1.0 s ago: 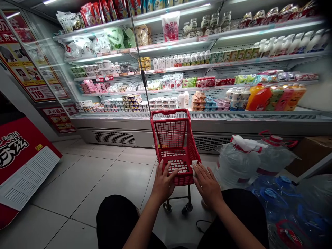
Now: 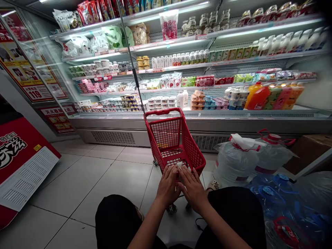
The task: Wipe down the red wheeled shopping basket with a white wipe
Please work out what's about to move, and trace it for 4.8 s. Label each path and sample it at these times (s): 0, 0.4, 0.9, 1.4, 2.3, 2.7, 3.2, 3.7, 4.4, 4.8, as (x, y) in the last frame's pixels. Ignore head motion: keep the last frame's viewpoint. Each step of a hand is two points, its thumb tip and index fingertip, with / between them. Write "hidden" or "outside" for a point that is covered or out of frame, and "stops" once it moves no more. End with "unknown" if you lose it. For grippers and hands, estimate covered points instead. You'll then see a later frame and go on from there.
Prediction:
red wheeled shopping basket: (173, 147) (174, 147) (174, 148) (175, 146) (176, 147) (177, 148) (174, 150) (169, 150) (166, 152) (165, 152)
white wipe: (181, 165) (201, 165) (186, 168) (181, 168) (185, 167) (204, 164) (203, 167) (189, 164) (183, 162) (199, 170)
left hand: (177, 185)/(181, 168) (177, 186)/(183, 168) (175, 187)/(180, 167) (181, 184)/(183, 166) (178, 172)/(180, 171) (189, 175)/(189, 174) (181, 172)/(181, 160) (187, 172)/(187, 158) (179, 170)/(179, 155) (180, 171)/(176, 155)
right hand: (181, 182)/(179, 168) (201, 172)/(199, 160) (190, 181)/(185, 169) (182, 183)/(179, 170) (188, 183)/(184, 170) (203, 173)/(203, 160) (204, 177)/(202, 164) (186, 179)/(186, 164) (187, 169)/(180, 159) (209, 175)/(200, 163)

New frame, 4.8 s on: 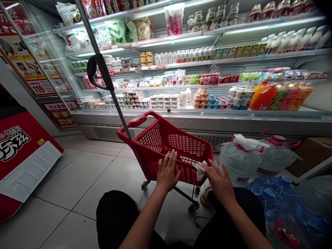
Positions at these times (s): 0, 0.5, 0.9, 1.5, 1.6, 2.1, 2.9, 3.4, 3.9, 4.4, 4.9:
red wheeled shopping basket: (166, 150) (167, 151) (168, 151) (170, 152) (171, 152) stops
white wipe: (200, 169) (215, 157) (190, 157) (205, 158) (194, 155) (193, 156) (203, 160) (177, 154) (183, 155) (181, 155) (166, 150)
left hand: (180, 169)/(177, 153) (185, 172)/(183, 156) (189, 174)/(185, 156) (171, 169)/(176, 154) (173, 169)/(178, 154) (167, 166)/(173, 152) (169, 168)/(175, 153) (171, 167)/(173, 152) (171, 168)/(174, 151) (163, 166)/(170, 151) (160, 164)/(162, 150)
right hand: (210, 174)/(201, 162) (216, 165)/(215, 153) (195, 173)/(189, 159) (211, 174)/(206, 158) (198, 170)/(193, 156) (202, 172)/(194, 158) (211, 176)/(203, 162) (181, 167)/(173, 155) (189, 170)/(181, 157) (190, 169)/(181, 157) (173, 165)/(164, 153)

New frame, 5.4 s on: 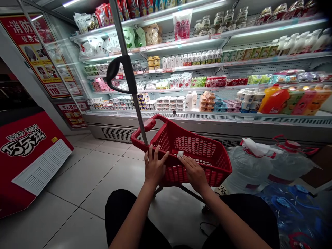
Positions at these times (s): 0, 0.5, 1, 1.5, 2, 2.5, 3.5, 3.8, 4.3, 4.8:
white wipe: (181, 154) (165, 150) (161, 148) (157, 145) (153, 146) (167, 151) (186, 159) (176, 154) (202, 162) (207, 164)
left hand: (162, 164)/(168, 151) (155, 162)/(157, 147) (150, 161)/(156, 148) (153, 165)/(155, 149) (149, 155)/(150, 140) (150, 158)/(153, 142) (161, 163)/(167, 148) (163, 163)/(169, 147) (174, 166)/(178, 151) (176, 169)/(179, 153)
right hand: (189, 168)/(179, 157) (173, 163)/(163, 153) (169, 161)/(159, 150) (164, 156)/(154, 148) (162, 157)/(151, 148) (177, 166)/(165, 155) (194, 175)/(184, 162) (183, 169)/(174, 157) (206, 177)/(198, 162) (217, 179)/(208, 164)

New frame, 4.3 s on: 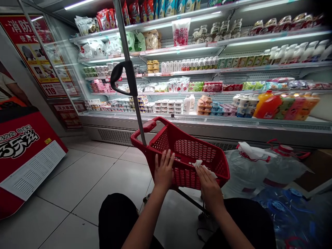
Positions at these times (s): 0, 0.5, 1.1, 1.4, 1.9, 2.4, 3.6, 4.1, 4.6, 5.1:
red wheeled shopping basket: (179, 156) (175, 154) (170, 154) (168, 154) (168, 154) (168, 153) (170, 153) (168, 153) stops
white wipe: (199, 165) (205, 168) (193, 173) (195, 174) (197, 170) (192, 173) (195, 171) (187, 173) (183, 161) (177, 172)
left hand: (172, 170)/(176, 154) (173, 172)/(177, 156) (172, 175)/(176, 163) (175, 181)/(178, 162) (177, 185)/(182, 173) (178, 180)/(180, 169) (179, 184)/(181, 170) (165, 178)/(163, 164) (167, 182)/(168, 168) (165, 180)/(166, 167)
right hand: (204, 181)/(196, 166) (215, 184)/(205, 168) (206, 191)/(193, 176) (205, 193)/(193, 177) (210, 183)/(197, 172) (201, 188)/(189, 175) (207, 183)/(194, 173) (194, 183)/(184, 174) (194, 168)/(180, 162) (187, 182)/(174, 177)

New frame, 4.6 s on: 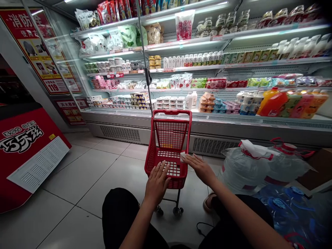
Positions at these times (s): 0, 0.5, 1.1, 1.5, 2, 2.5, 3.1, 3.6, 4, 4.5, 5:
red wheeled shopping basket: (169, 151) (167, 150) (168, 149) (169, 149) (170, 149) (171, 149) (171, 151) (176, 150) stops
white wipe: (184, 157) (178, 168) (181, 169) (179, 170) (185, 168) (187, 154) (181, 163) (168, 168) (184, 156) (186, 157) (181, 160)
left hand: (168, 177)/(169, 164) (166, 176)/(167, 163) (172, 177)/(172, 163) (171, 180)/(172, 163) (171, 181)/(173, 164) (172, 183)/(175, 166) (163, 176)/(163, 162) (169, 177)/(162, 161) (161, 173)/(163, 161) (166, 176)/(164, 161) (173, 175)/(173, 160)
right hand: (195, 164)/(181, 158) (187, 178)/(175, 172) (188, 184)/(177, 174) (188, 182)/(177, 175) (193, 182)/(182, 173) (197, 156)/(185, 152) (187, 166)/(179, 162) (179, 173)/(168, 167) (192, 163)/(183, 153) (195, 163)/(185, 154) (188, 167)/(178, 158)

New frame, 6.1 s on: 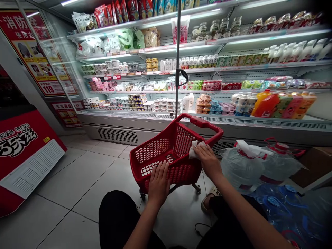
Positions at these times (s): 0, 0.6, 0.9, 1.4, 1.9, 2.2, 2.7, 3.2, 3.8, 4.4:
white wipe: (195, 150) (197, 149) (176, 162) (183, 159) (197, 150) (195, 144) (178, 159) (184, 154) (187, 153) (182, 156)
left hand: (166, 178)/(169, 163) (169, 179)/(171, 163) (173, 179)/(173, 163) (177, 182)/(179, 165) (170, 184)/(173, 167) (171, 183)/(174, 167) (172, 183)/(175, 167) (174, 185)/(177, 167) (159, 180)/(165, 168) (167, 179)/(169, 166)
right hand: (202, 156)/(193, 146) (206, 155)/(196, 145) (180, 171)/(172, 161) (189, 165)/(181, 156) (207, 151)/(197, 142) (203, 153)/(194, 141) (182, 170)/(172, 163) (189, 161)/(181, 154) (193, 159)/(185, 151) (189, 160)/(180, 154)

